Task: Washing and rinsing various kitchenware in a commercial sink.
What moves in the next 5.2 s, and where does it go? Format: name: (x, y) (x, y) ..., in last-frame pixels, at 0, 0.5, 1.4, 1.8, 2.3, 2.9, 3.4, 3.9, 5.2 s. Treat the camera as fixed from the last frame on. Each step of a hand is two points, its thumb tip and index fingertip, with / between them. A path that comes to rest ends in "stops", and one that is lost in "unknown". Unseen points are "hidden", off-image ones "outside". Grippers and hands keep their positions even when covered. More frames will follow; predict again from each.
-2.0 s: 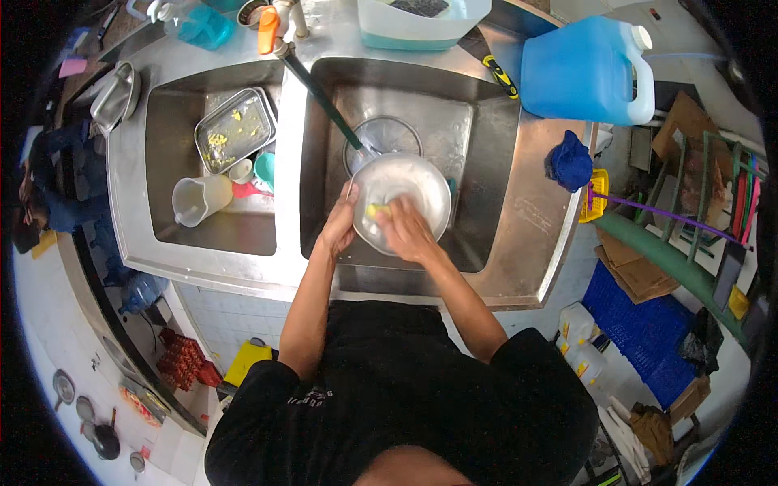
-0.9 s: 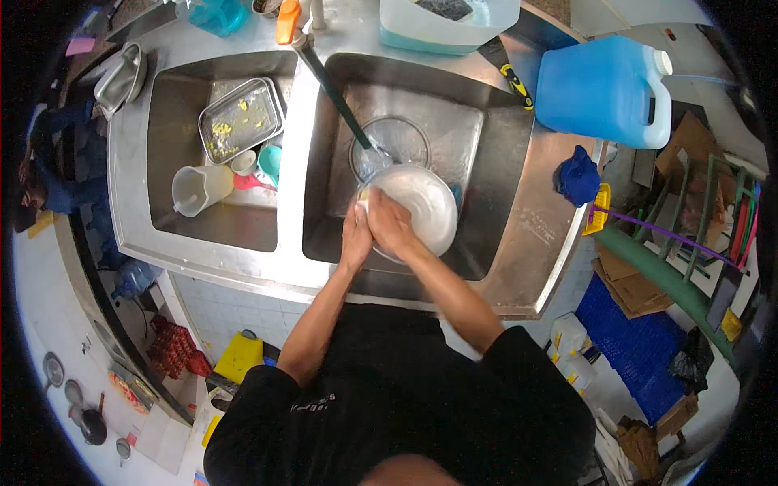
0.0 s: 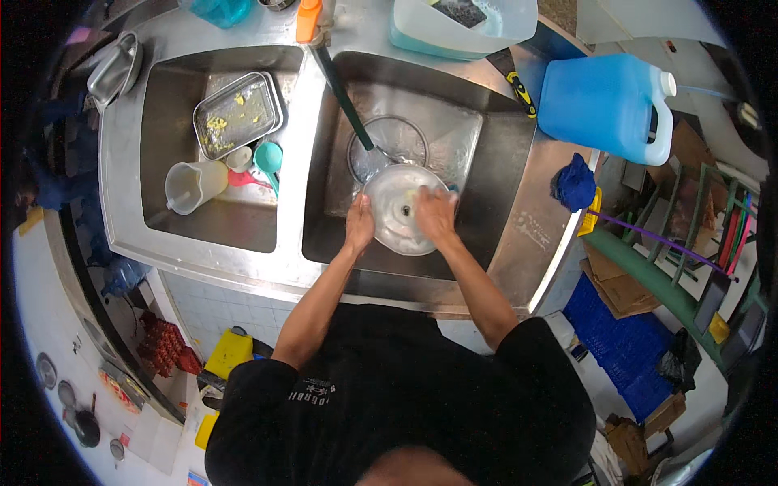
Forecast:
round metal lid with black knob: (406, 210) (391, 144) (401, 161) (356, 165) (410, 167) (372, 156) (434, 203) (217, 206) (123, 209)
glass lid with metal rim: (388, 148) (388, 148) (388, 148) (388, 148) (388, 148) (388, 148) (388, 148) (388, 148) (417, 195)
yellow sponge: (421, 194) (539, 232) (543, 241) stops
left hand: (364, 193)/(364, 185) (360, 156)/(365, 153) (370, 154)/(380, 160) (353, 175)/(346, 166) (371, 146)/(370, 152) (346, 166)/(366, 166) (358, 200)/(369, 204) (207, 221)/(204, 203) (427, 217)/(416, 205)
right hand: (410, 204)/(416, 199) (547, 233)/(556, 234) (428, 163)/(426, 157) (356, 156)/(366, 140) (438, 156)/(430, 164) (375, 193)/(362, 181) (465, 200)/(472, 181) (334, 214)/(344, 165) (419, 241)/(424, 231)

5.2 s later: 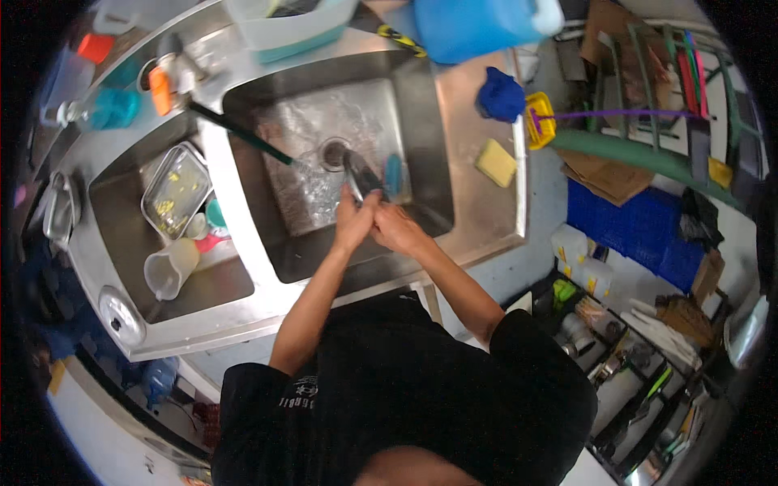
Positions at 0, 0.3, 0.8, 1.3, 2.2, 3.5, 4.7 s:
glass lid with metal rim: (361, 180) (334, 194) (322, 206) (340, 201) (364, 193) (345, 209) (355, 159)
yellow sponge: (496, 163) (494, 151) (305, 198) (372, 154) (336, 248) outside (277, 1)
left hand: (371, 195)/(358, 189) (326, 211)/(322, 207) (278, 219)/(301, 227) (294, 195)/(318, 208) (294, 196)/(335, 186) (318, 219)/(322, 213) (307, 166)/(298, 175)
right hand: (374, 220)/(374, 208) (479, 151)/(504, 142) (307, 203)/(314, 187) (351, 161)/(357, 160) (334, 250)/(338, 237) (343, 8)/outside (332, 152)/(340, 160)

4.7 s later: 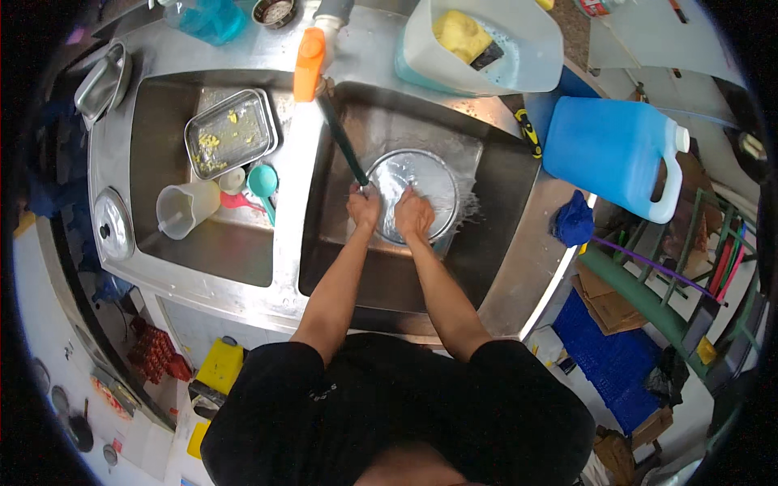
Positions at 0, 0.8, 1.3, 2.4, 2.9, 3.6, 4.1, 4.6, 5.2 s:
glass lid with metal rim: (412, 196) (398, 192) (372, 209) (372, 180) (475, 227) (154, 264) (127, 172) (111, 206) (111, 206)
rectangular wire mesh basket: (231, 134) (231, 134) (231, 134) (231, 134) (231, 134) (231, 134) (231, 134) (231, 134) (253, 137)
left hand: (372, 186)/(358, 187) (384, 184)/(371, 173) (379, 195)/(369, 187) (321, 276)/(336, 264) (319, 303)/(334, 294) (154, 276)/(153, 260) (91, 236)/(89, 233) (92, 222)/(90, 220) (97, 214)/(88, 210)
right hand: (405, 190)/(406, 198) (381, 185)/(377, 185) (361, 194)/(358, 196) (369, 183)/(372, 177) (477, 197)/(465, 213) (166, 237)/(177, 233) (131, 167)/(138, 162) (147, 169)/(148, 173) (280, 134)/(295, 131)

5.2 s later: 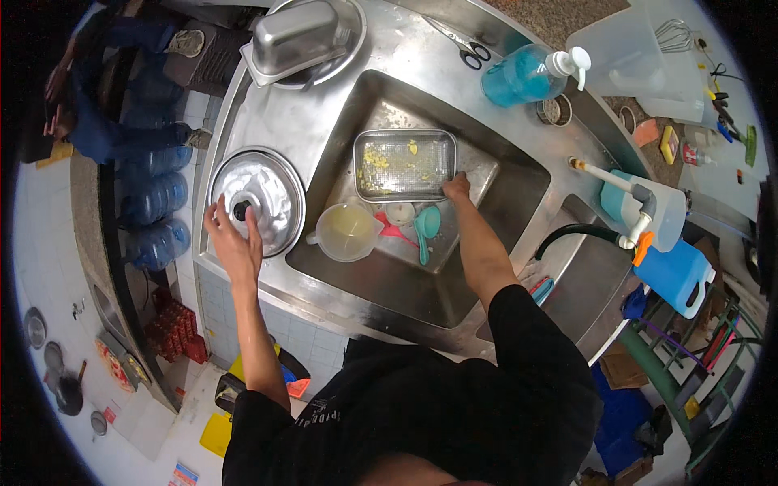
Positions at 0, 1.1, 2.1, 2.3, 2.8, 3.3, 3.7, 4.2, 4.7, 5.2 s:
rectangular wire mesh basket: (405, 165) (547, 293) (546, 279) (531, 274) (547, 269) (525, 261) (537, 258) (528, 254) (542, 254) (526, 258)
rectangular steel tray: (406, 166) (565, 316) (610, 301) stops
left hand: (248, 210)/(228, 198) (469, 334)/(464, 329) (540, 278)/(536, 279) (502, 269)/(508, 270) (542, 275)/(515, 265) (524, 266)/(497, 254) (527, 260)/(503, 256) (517, 256)/(495, 252) (532, 259)/(506, 258) (514, 253)/(495, 242)
right hand: (447, 179)/(457, 179) (557, 328)/(560, 320) (554, 314)/(564, 304) (548, 306)/(559, 293) (563, 286)/(555, 287) (543, 280)/(534, 281) (560, 273)/(554, 280) (553, 265)/(550, 275) (549, 267)/(542, 273) (549, 275)/(545, 275)

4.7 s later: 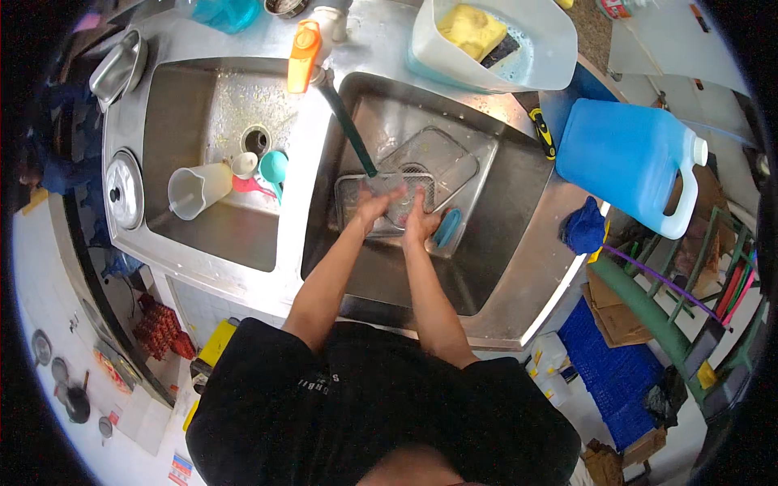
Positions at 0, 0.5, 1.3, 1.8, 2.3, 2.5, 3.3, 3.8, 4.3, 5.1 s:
sponge with dark scouring pad: (500, 50) (500, 50) (500, 50) (500, 50) (500, 50) (500, 50) (593, 98) (459, 211) (423, 253) (420, 245)
rectangular wire mesh basket: (422, 177) (401, 186) (401, 165) (398, 173) (424, 234) (411, 243) (384, 229) (420, 247) (435, 252) (436, 213)
left hand: (394, 183)/(375, 189) (371, 179)/(357, 174) (367, 186)/(371, 190) (347, 168)/(363, 171) (372, 205)/(382, 218) (359, 220)/(371, 227) (347, 244)/(364, 236) (408, 242)/(418, 232) (409, 245)/(422, 233) (372, 223)/(378, 226)
right hand: (418, 188)/(425, 200) (421, 199)/(432, 203) (437, 172)/(428, 186) (438, 182)/(421, 193) (487, 180)/(489, 176) (525, 72)/(522, 52) (570, 120)/(592, 104) (437, 236)/(457, 222) (425, 260)/(426, 249) (448, 234)/(465, 226)

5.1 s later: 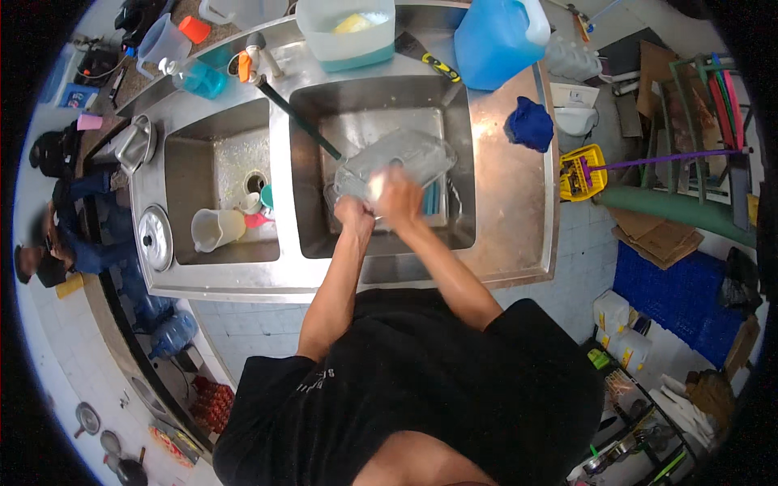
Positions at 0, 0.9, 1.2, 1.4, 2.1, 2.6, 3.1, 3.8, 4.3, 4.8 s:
sponge with dark scouring pad: (381, 185) (415, 143) (387, 149) (357, 227) (391, 200) (369, 170) (398, 150) (349, 134) (430, 158) (405, 206)
rectangular wire mesh basket: (395, 168) (384, 190) (379, 201) (372, 179) (364, 200) (377, 204) (384, 213) (379, 197) (362, 168) (370, 167)
left hand: (349, 195)/(352, 194) (354, 199)/(355, 210) (355, 203)/(356, 215) (325, 201)/(338, 213) (307, 209)/(324, 210) (355, 201)/(347, 215) (332, 200)/(319, 221) (348, 161)/(334, 189) (304, 166)/(320, 159) (346, 177)/(356, 163)
right hand: (395, 163)/(408, 153) (396, 149)/(403, 152) (371, 165)/(378, 160) (363, 204)/(367, 197) (391, 186)/(402, 187) (358, 173)/(362, 172) (400, 172)/(404, 167) (346, 161)/(360, 143) (407, 160)/(409, 153) (394, 191)/(409, 197)

